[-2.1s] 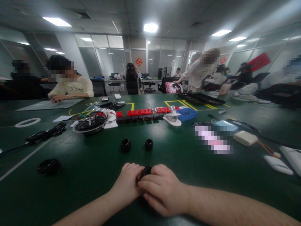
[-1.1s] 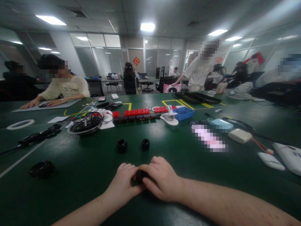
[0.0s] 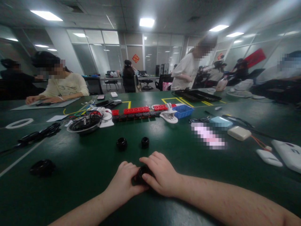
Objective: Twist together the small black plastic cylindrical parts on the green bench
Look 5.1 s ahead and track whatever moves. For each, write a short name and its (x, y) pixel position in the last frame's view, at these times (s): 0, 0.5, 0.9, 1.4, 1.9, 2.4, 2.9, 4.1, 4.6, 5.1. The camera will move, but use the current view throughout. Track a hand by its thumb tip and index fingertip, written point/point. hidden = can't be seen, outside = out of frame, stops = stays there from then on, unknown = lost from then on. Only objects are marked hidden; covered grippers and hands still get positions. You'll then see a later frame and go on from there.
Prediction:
black plastic threaded fitting: (140, 176) (141, 176) (139, 178) (137, 179) (141, 175) (139, 177) (137, 179) (139, 173) (138, 174) (143, 166)
left hand: (148, 185)/(140, 182) (144, 183)/(140, 181) (144, 183)/(139, 181) (143, 182)/(141, 181) (145, 181)/(141, 180) (142, 182)/(139, 180) (142, 182)/(140, 180) (146, 179)/(138, 177) (145, 179)/(139, 177) (150, 169)/(144, 166)
right hand: (143, 175)/(140, 162) (141, 186)/(138, 169) (140, 188)/(137, 174) (142, 184)/(135, 179) (143, 187)/(130, 180) (147, 181)/(136, 171) (146, 184)/(135, 176) (143, 173)/(140, 164) (141, 173)/(140, 168) (144, 166)/(145, 162)

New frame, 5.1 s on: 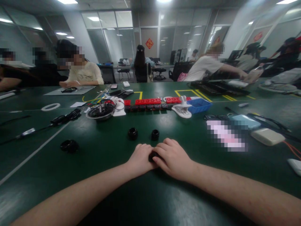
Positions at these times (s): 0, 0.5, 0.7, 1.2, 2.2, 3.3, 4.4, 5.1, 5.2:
black plastic threaded fitting: (153, 157) (152, 156) (153, 155) (155, 153) (156, 153) (156, 153) (157, 153) (157, 155) (157, 156)
right hand: (154, 158)/(155, 154) (158, 160)/(152, 154) (158, 162)/(153, 157) (159, 167)/(156, 162) (161, 154)/(153, 146) (161, 168)/(151, 161) (161, 153)/(157, 147) (160, 162)/(153, 150) (160, 164)/(152, 150)

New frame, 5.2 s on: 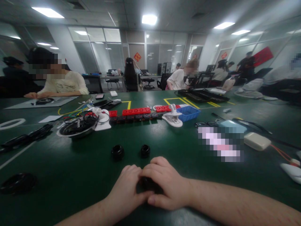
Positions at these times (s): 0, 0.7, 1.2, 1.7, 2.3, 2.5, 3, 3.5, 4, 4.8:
left hand: (152, 190)/(146, 183) (150, 189)/(147, 185) (148, 189)/(150, 179) (149, 191)/(146, 186) (148, 190)/(144, 188) (149, 190)/(144, 188) (152, 189)/(147, 186) stops
right hand: (149, 205)/(140, 179) (149, 204)/(137, 189) (156, 190)/(139, 177) (153, 194)/(143, 183) (152, 208)/(143, 197) (154, 208)/(144, 202) (153, 182)/(147, 172) (153, 180)/(148, 169) (152, 181)/(149, 175) (150, 190)/(144, 184)

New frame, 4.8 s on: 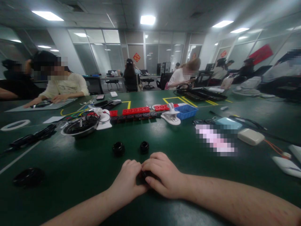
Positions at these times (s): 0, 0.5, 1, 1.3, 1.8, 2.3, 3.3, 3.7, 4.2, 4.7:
right hand: (148, 179)/(143, 175) (149, 179)/(140, 169) (150, 179)/(143, 172) (149, 179)/(143, 173) (149, 180)/(143, 172) (150, 181)/(141, 174) (149, 193)/(144, 189) (150, 180)/(144, 174) (150, 180)/(144, 164) (147, 189)/(142, 170)

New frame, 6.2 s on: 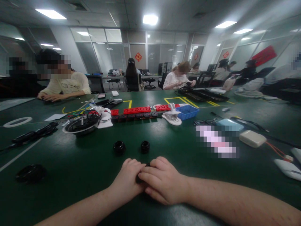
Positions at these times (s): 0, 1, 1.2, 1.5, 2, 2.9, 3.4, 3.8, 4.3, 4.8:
black plastic threaded fitting: (142, 175) (143, 179) (144, 179) (143, 179) (142, 177) (144, 178) (146, 177) (144, 178) (143, 180) (141, 183)
left hand: (146, 180)/(145, 178) (151, 183)/(142, 183) (152, 184)/(141, 184) (151, 184)/(142, 183) (145, 181)/(144, 181) (151, 183)/(142, 182) (153, 184)/(142, 183) (151, 185)/(142, 184) (148, 184)/(142, 182) (146, 184)/(143, 180)
right hand: (147, 191)/(138, 177) (149, 176)/(142, 174) (149, 178)/(142, 174) (150, 178)/(142, 171) (147, 194)/(137, 185) (151, 179)/(145, 171) (151, 175)/(146, 165) (147, 181)/(145, 167) (146, 189)/(142, 174) (147, 193)/(138, 179)

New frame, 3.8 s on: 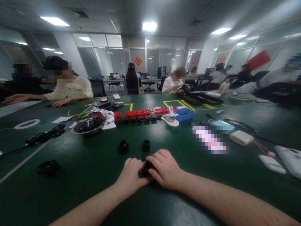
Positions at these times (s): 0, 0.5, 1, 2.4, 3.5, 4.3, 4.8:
right hand: (149, 170)/(147, 160) (149, 176)/(144, 165) (149, 179)/(142, 169) (151, 174)/(145, 164) (150, 187)/(144, 181) (151, 181)/(149, 179) (151, 168)/(149, 161)

